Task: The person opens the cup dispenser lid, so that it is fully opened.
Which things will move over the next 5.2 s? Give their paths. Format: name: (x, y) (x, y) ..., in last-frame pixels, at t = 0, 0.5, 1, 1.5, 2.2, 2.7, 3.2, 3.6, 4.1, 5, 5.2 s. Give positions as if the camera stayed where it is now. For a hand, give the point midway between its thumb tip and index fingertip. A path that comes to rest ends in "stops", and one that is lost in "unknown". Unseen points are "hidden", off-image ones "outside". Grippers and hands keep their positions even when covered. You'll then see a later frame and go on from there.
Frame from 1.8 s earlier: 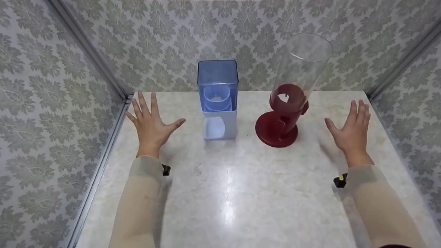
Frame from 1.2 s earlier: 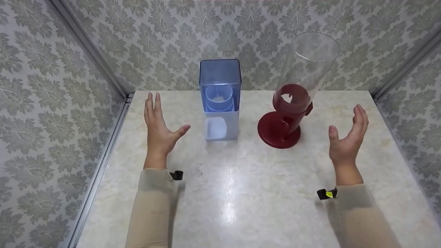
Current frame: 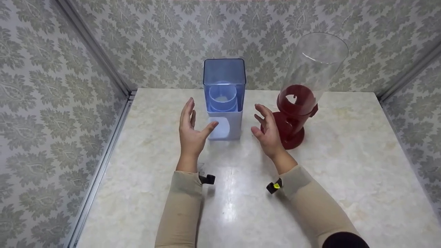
translucent blue square dispenser lid: (225, 83) (225, 83) (224, 84) (226, 85) (227, 88) (226, 87) (227, 88) (225, 90) (220, 91) stops
pale blue cup dispenser base: (225, 122) (225, 122) (226, 122) (227, 125) (228, 128) (229, 128) (230, 127) (226, 130) (220, 131) stops
left hand: (201, 108) (208, 104) (209, 104) (207, 101) (202, 103) (223, 123) (216, 121) (210, 119) (205, 117) (213, 119) (211, 119)
right hand: (251, 113) (236, 105) (230, 104) (230, 112) (246, 110) (244, 109) (240, 114) (236, 122) (230, 128) (237, 99) (237, 102)

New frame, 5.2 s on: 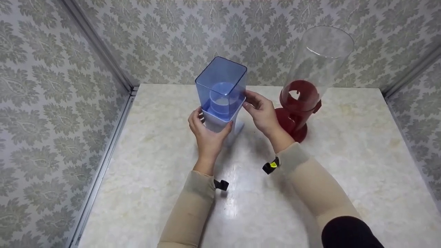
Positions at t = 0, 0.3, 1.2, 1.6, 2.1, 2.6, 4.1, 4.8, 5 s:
translucent blue square dispenser lid: (221, 87) (221, 89) (218, 94) (218, 94) (218, 93) (220, 86) (229, 69) (225, 84) (227, 85)
right hand: (240, 97) (239, 104) (235, 103) (227, 81) (223, 79) (226, 71) (237, 63) (231, 79) (232, 81)

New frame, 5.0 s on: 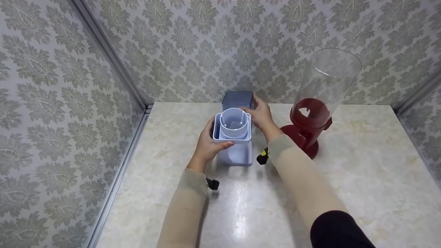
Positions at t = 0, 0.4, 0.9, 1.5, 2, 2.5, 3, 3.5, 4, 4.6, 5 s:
clear cylindrical dispenser cover: (326, 85) (326, 85) (326, 85) (326, 85) (326, 85) (326, 85) (324, 85) (325, 85) (328, 90) (331, 94) (331, 95)
red round cup dispenser base: (306, 130) (306, 130) (306, 130) (306, 130) (306, 130) (306, 130) (312, 132) (313, 133) (312, 139) (313, 144) (314, 146)
left hand: (223, 127) (223, 128) (222, 129) (216, 128) (247, 146) (286, 135) (299, 122) (297, 120) (295, 121) (294, 122) (291, 126)
right hand: (243, 99) (244, 103) (244, 106) (260, 125) (309, 132) (335, 117) (327, 110) (325, 112) (328, 124) (322, 138) (328, 136)

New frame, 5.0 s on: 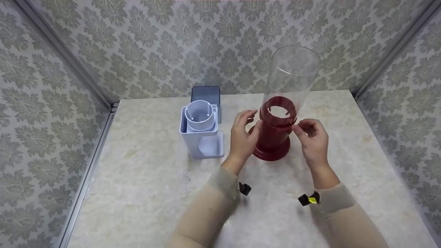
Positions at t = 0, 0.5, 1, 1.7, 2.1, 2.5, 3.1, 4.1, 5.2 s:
clear cylindrical dispenser cover: (289, 82) (290, 82) (289, 82) (286, 83) (284, 83) (285, 86) (286, 88) (285, 88) (296, 70)
red round cup dispenser base: (275, 132) (277, 131) (275, 131) (273, 134) (268, 133) stops
left hand: (256, 114) (274, 128) (273, 128) (258, 123) (250, 117) (249, 112) (255, 115) (252, 119) (252, 118)
right hand: (291, 122) (290, 97) (282, 101) (280, 105) (280, 114) (279, 123) (287, 119) (286, 73) (301, 51)

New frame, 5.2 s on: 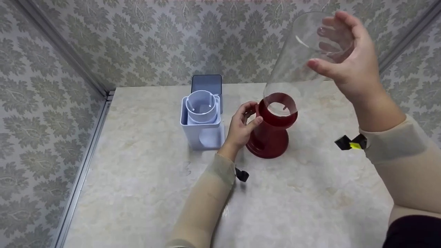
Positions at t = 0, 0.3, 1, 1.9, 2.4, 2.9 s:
clear cylindrical dispenser cover: (308, 60) (311, 44) (288, 54) (273, 77) (272, 80) (271, 80)
right hand: (315, 39) (321, 21) (300, 36) (278, 63) (275, 68) (275, 67)

